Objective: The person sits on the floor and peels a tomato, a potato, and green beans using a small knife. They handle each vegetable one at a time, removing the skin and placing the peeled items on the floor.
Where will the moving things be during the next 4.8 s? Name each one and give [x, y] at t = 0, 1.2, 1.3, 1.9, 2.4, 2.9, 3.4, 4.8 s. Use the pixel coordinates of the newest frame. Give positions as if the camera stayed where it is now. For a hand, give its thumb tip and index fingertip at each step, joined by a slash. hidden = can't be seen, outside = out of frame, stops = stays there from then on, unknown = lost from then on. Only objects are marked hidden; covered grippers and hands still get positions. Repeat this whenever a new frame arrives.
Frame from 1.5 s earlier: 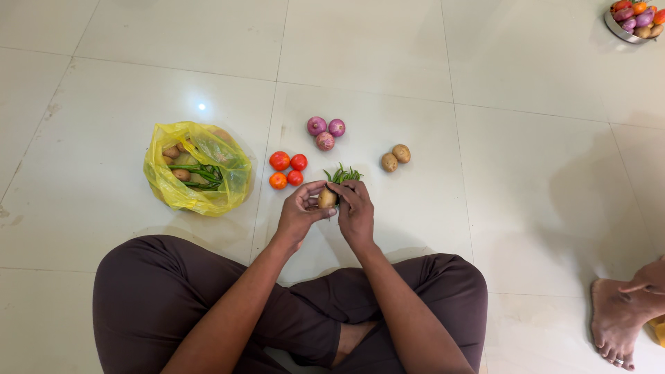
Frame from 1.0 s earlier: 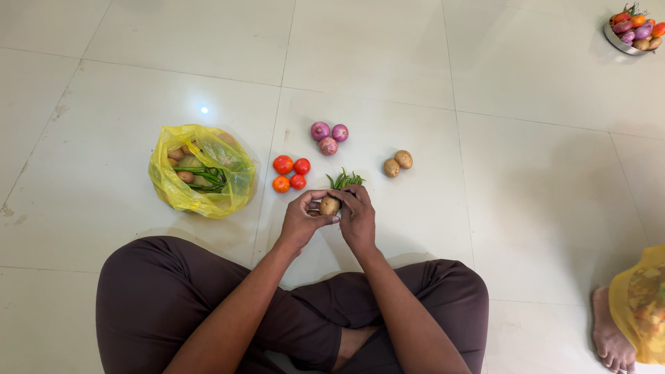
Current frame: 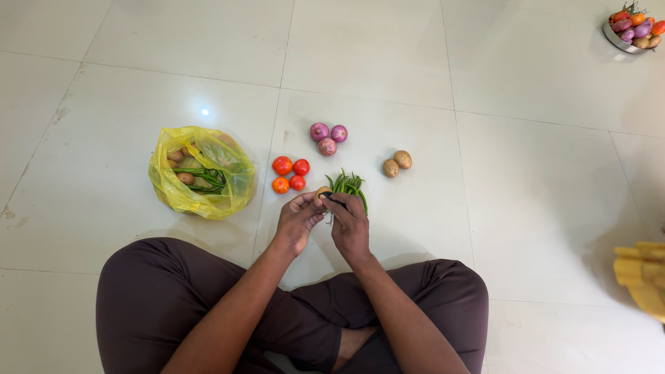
brown potato: [322, 195] [327, 204] [329, 206] [332, 208] [330, 206] [329, 207] [319, 201] [330, 203]
small black cloth: [327, 195] hidden hidden hidden hidden hidden [332, 197] [341, 202]
left hand: [320, 199]/[321, 194] [326, 203]/[330, 188] [325, 201]/[326, 192] [326, 201]/[331, 195] [330, 206]/[333, 190] [335, 216]/[331, 195] [331, 210]/[321, 191] [332, 212]/[330, 191]
right hand: [336, 209]/[324, 196] [344, 203]/[332, 192] [345, 201]/[333, 191] [347, 196]/[339, 192] [346, 198]/[340, 194] [347, 204]/[334, 193] [337, 208]/[328, 193] [346, 203]/[334, 192]

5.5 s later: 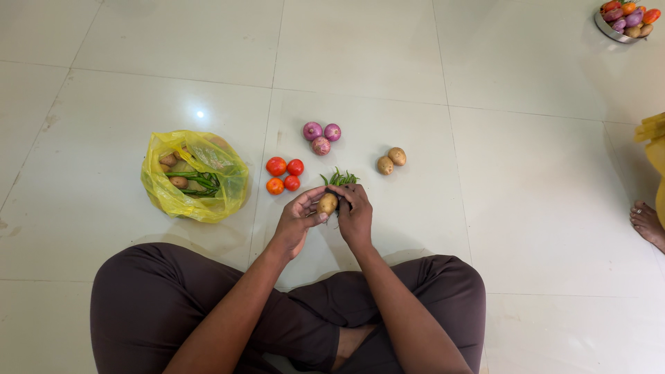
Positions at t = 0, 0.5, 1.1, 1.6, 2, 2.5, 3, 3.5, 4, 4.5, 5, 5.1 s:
brown potato: [327, 204] [321, 200] [323, 201] [316, 197] [326, 203] [324, 203] [318, 197] [317, 198] [316, 196] [327, 205] [324, 199] [323, 198]
small black cloth: [339, 199] hidden hidden [323, 196] hidden hidden hidden hidden hidden [339, 200] stops
left hand: [327, 216]/[325, 189] [318, 208]/[319, 187] [324, 210]/[321, 189] [317, 202]/[316, 188] [328, 217]/[325, 191] [327, 217]/[323, 190] [315, 199]/[315, 188] [319, 208]/[315, 192] [322, 212]/[312, 187] [327, 223]/[321, 188] [327, 218]/[321, 185] [327, 213]/[319, 182]
right hand: [345, 199]/[331, 186] [337, 204]/[325, 190] [338, 203]/[326, 188] [333, 207]/[320, 193] [340, 201]/[328, 188] [341, 201]/[329, 186] [335, 206]/[324, 190] [334, 206]/[322, 193] [330, 210]/[317, 200] [344, 200]/[330, 187] stops

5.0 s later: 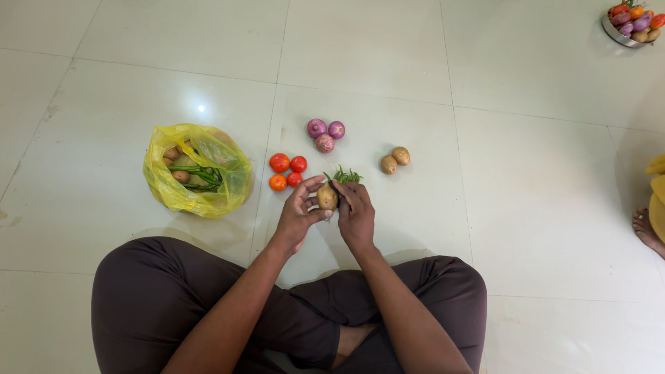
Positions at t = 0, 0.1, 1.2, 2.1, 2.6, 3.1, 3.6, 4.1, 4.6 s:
left hand: [330, 215]/[325, 182] [330, 210]/[323, 178] [329, 208]/[320, 181] [328, 207]/[325, 180] [326, 208]/[330, 184] [331, 214]/[327, 189] [316, 194]/[325, 183] [322, 199]/[330, 185] [330, 204]/[329, 184]

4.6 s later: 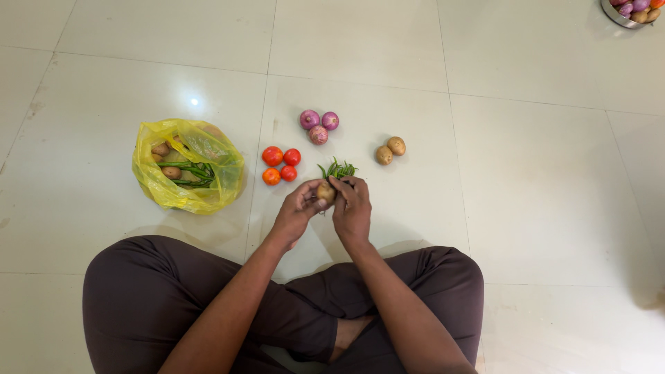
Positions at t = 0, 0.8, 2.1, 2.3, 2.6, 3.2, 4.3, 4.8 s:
left hand: [325, 201]/[325, 181] [315, 193]/[311, 179] [325, 207]/[319, 177] [325, 205]/[319, 176] [326, 209]/[321, 178] [329, 215]/[325, 186] [323, 201]/[319, 179] [324, 202]/[317, 181]
right hand: [340, 193]/[332, 178] [330, 197]/[320, 186] [338, 199]/[328, 185] [334, 202]/[324, 188] [335, 200]/[323, 187] [342, 194]/[331, 180] stops

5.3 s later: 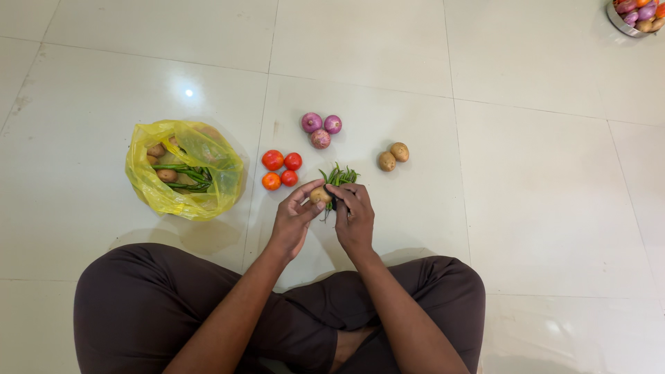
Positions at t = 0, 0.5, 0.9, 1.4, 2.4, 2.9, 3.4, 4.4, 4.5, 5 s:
left hand: [323, 205]/[322, 181] [320, 203]/[313, 187] [320, 203]/[319, 185] [320, 202]/[320, 184] [309, 199]/[316, 182] [304, 198]/[314, 180] [301, 198]/[310, 188] [307, 195]/[321, 181] [315, 199]/[325, 182] [317, 199]/[311, 186]
right hand: [340, 199]/[330, 186] [338, 206]/[325, 193] [340, 206]/[327, 193] [332, 205]/[325, 190] [332, 210]/[322, 196] [329, 210]/[320, 200] [326, 212]/[317, 203] [339, 201]/[332, 191] [345, 198]/[338, 185] [338, 201]/[330, 186]

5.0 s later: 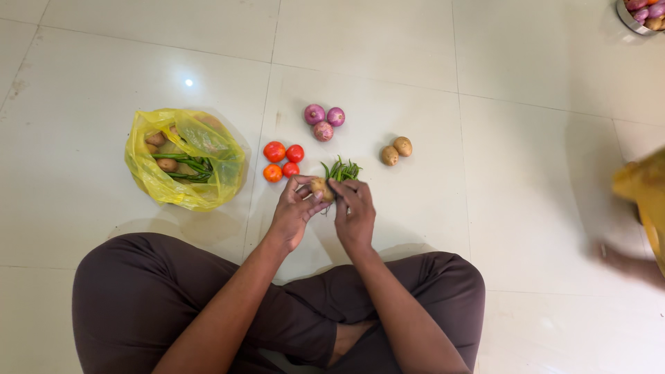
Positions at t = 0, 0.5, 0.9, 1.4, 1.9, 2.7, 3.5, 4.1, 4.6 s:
left hand: [320, 193]/[314, 180] [314, 190]/[307, 180] [321, 198]/[319, 180] [318, 192]/[315, 176] [315, 190]/[312, 174] [325, 201]/[319, 174] [327, 207]/[326, 171] [326, 202]/[329, 184] [314, 192]/[317, 179]

